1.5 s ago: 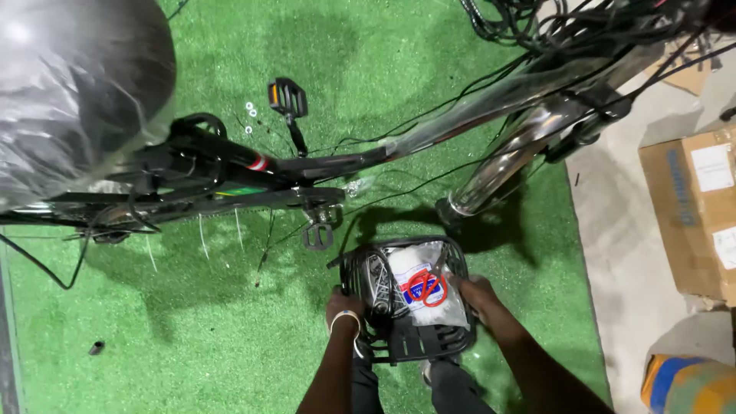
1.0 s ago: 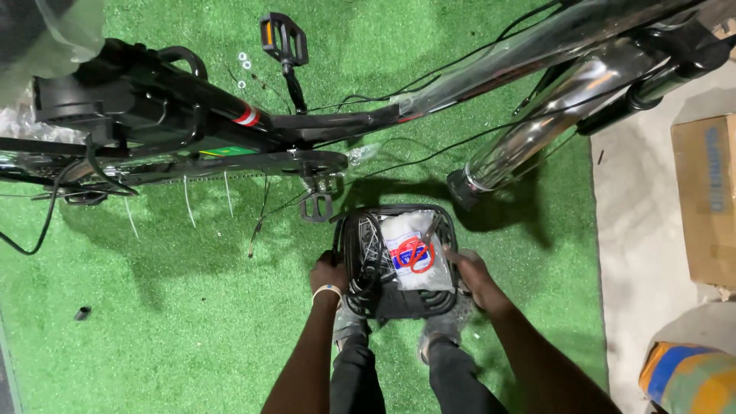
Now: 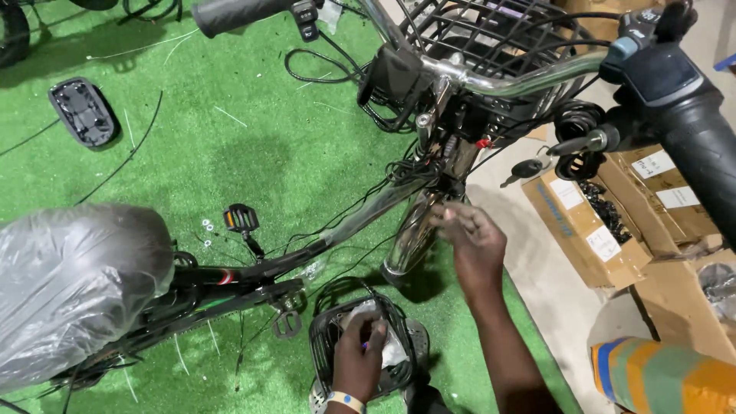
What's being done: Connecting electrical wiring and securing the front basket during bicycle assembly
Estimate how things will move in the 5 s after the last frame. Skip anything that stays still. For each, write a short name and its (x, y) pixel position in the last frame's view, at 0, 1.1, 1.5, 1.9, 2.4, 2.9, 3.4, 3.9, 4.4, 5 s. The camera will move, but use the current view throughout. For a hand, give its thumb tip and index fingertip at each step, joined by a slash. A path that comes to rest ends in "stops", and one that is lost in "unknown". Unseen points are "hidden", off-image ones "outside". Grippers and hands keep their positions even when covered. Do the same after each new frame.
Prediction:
black cable with white connectors: (368, 327) (422, 164) (424, 185) (426, 186) (426, 196) (425, 195) (425, 204) stops
thin black twist tie: hidden hidden hidden hidden (436, 200) (440, 195) (432, 207) (438, 208) (427, 217) (433, 209)
left hand: (382, 326)/(381, 315) (416, 181)/(409, 178) (411, 198)/(421, 191) (412, 201)/(420, 188) (409, 207)/(411, 196) (408, 206)/(419, 188) (407, 208)/(419, 199) (403, 208)/(417, 198) (398, 207)/(412, 192) (401, 213)/(412, 201)
right hand: (448, 214)/(445, 207) (440, 184)/(437, 176) (441, 191)/(438, 189) (427, 195)/(431, 194) (438, 197)/(436, 197) (442, 201)/(446, 193) (436, 209)/(436, 206) (438, 212)/(442, 203) (430, 217)/(426, 220) (427, 213)/(429, 201)

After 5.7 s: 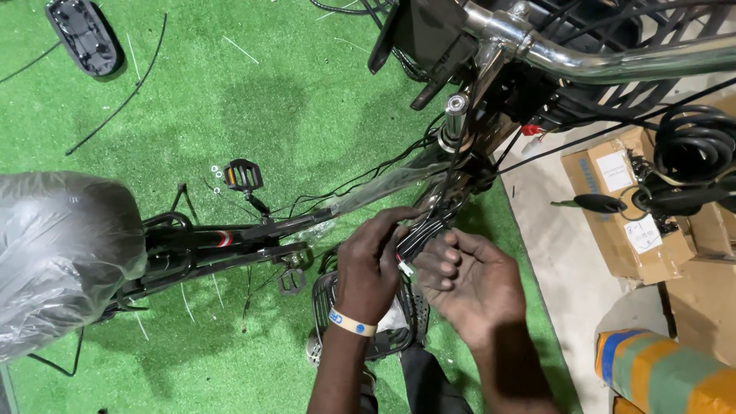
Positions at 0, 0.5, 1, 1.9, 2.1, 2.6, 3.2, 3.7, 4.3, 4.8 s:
black cable with white connectors: (419, 237) (372, 286) (365, 281) (382, 257) (389, 246) (478, 143) hidden hidden (465, 193) (467, 203)
thin black twist tie: (444, 233) (409, 252) (550, 243) hidden hidden hidden hidden hidden hidden hidden
left hand: (400, 229)/(418, 212) (356, 296)/(365, 287) (357, 293)/(360, 287) (393, 267)/(383, 291) (406, 261)/(392, 270) (482, 146)/(478, 126) (511, 132)/(490, 127) (508, 133)/(492, 140) (501, 211)/(487, 180) (495, 202)/(507, 197)
right hand: (453, 239)/(458, 245) (407, 260)/(419, 234) (494, 246)/(481, 238) (411, 294)/(400, 267) (442, 266)/(430, 255) (511, 98)/(512, 85) (492, 120)/(495, 111) (491, 136)/(486, 144) (502, 190)/(502, 189) (472, 265)/(475, 266)

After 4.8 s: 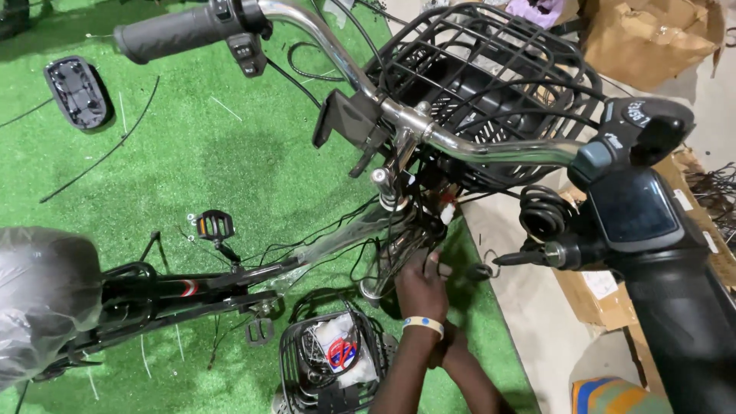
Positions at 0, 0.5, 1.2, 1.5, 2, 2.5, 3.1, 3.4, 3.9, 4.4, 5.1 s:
black cable with white connectors: (414, 255) (414, 275) (417, 277) (402, 285) (404, 291) (406, 275) hidden hidden hidden hidden hidden
black cable with red connector: (544, 213) (544, 213) (544, 213) (544, 213) (544, 213) (544, 213) (531, 227) (539, 231) (563, 299) (630, 354) outside
left hand: (432, 256)/(444, 251) (419, 341)/(418, 342) (415, 248)/(412, 246) (397, 260)/(395, 252) (391, 346)/(399, 346) (400, 235)/(407, 242) (399, 240)/(404, 223) (516, 235)/(544, 199) (498, 233)/(514, 226) (492, 244)/(501, 236) (509, 248)/(520, 280)
right hand: (424, 314)/(428, 315) (428, 232)/(423, 246) (429, 394)/(425, 393) (417, 349)/(416, 341) (409, 241)/(401, 264) (395, 302)/(393, 301) (446, 211)/(435, 211) (454, 304)/(461, 297) (549, 351)/(581, 295) (601, 345)/(612, 337) (623, 349)/(672, 293)

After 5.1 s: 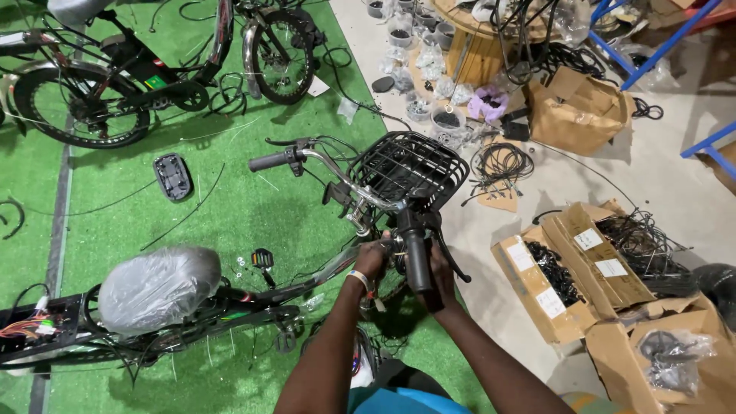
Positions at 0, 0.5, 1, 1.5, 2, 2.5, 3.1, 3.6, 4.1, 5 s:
black cable with red connector: (393, 255) (396, 272) (378, 288) (373, 283) (364, 255) (353, 295) (330, 304) (324, 307) (303, 324) (400, 303)
left hand: (390, 238)/(398, 252) (383, 227)/(386, 235) (348, 253)/(340, 247) (379, 260)/(374, 272) (350, 226)/(344, 239) (374, 304)/(370, 302) (341, 309)/(340, 297) (342, 317)/(342, 309) (298, 297)/(298, 296) (266, 293)/(267, 296)
right hand: (402, 256)/(420, 242) (411, 304)/(435, 316) (380, 299)/(386, 310) (379, 293)/(388, 315) (434, 333)/(434, 331) (345, 328)/(359, 291) (324, 348)/(348, 306) (335, 313)/(336, 304) (313, 335)/(326, 316) (442, 325)/(435, 327)

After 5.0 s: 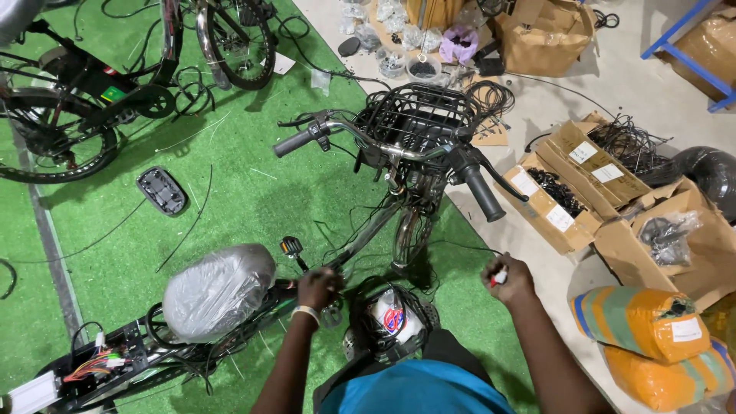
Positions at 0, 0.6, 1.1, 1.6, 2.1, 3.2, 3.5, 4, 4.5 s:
black cable with red connector: (460, 245) (425, 225) (421, 172) (423, 176) (424, 174) (423, 176) (448, 190) (464, 187) (428, 181)
left hand: (336, 268)/(335, 272) (404, 231)/(398, 225) (408, 185)/(388, 175) (411, 181)/(396, 179) (403, 175)/(393, 175) (412, 187)/(394, 180) (405, 184)/(394, 177) (406, 176)/(392, 169) (411, 188)/(394, 179)
right hand: (502, 254)/(497, 258) (426, 218)/(424, 222) (421, 171)/(420, 175) (419, 173)/(420, 174) (415, 172)/(415, 173) (414, 167)/(415, 178) (415, 168)/(412, 175) (407, 176)/(412, 178) (415, 170)/(417, 176)

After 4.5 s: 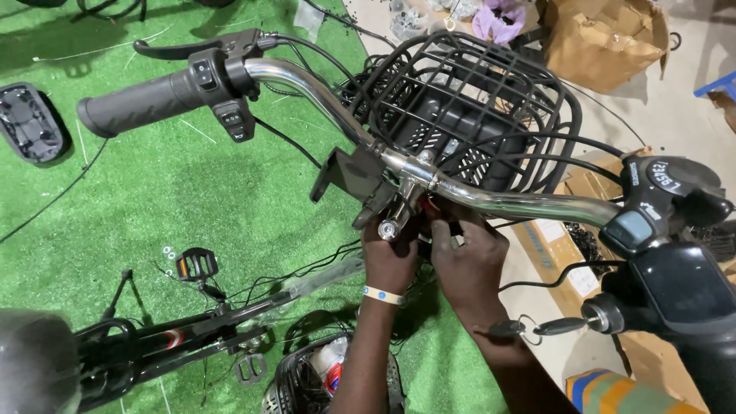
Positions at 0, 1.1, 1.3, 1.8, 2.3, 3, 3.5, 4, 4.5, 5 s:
black cable with red connector: (460, 239) (485, 281) (487, 284) (488, 280) (482, 283) (487, 285) (478, 281) (479, 283) (464, 274) (461, 267)
left hand: (417, 238)/(388, 211) (411, 240)/(377, 211) (412, 240)/(376, 213) (411, 239)/(374, 214) (407, 231)/(370, 211) (410, 231)/(372, 218) (404, 222)/(365, 213) (400, 214)/(361, 210) (414, 246)/(374, 245) (390, 371)/(393, 374)
right hand: (440, 216)/(442, 229) (439, 229)/(444, 213) (457, 238)/(445, 232) (433, 224)/(423, 226) (427, 242)/(431, 224) (436, 222)/(457, 254) (437, 231)/(439, 210) (438, 245)/(434, 228) (422, 343)/(420, 343) (413, 281)/(424, 255)

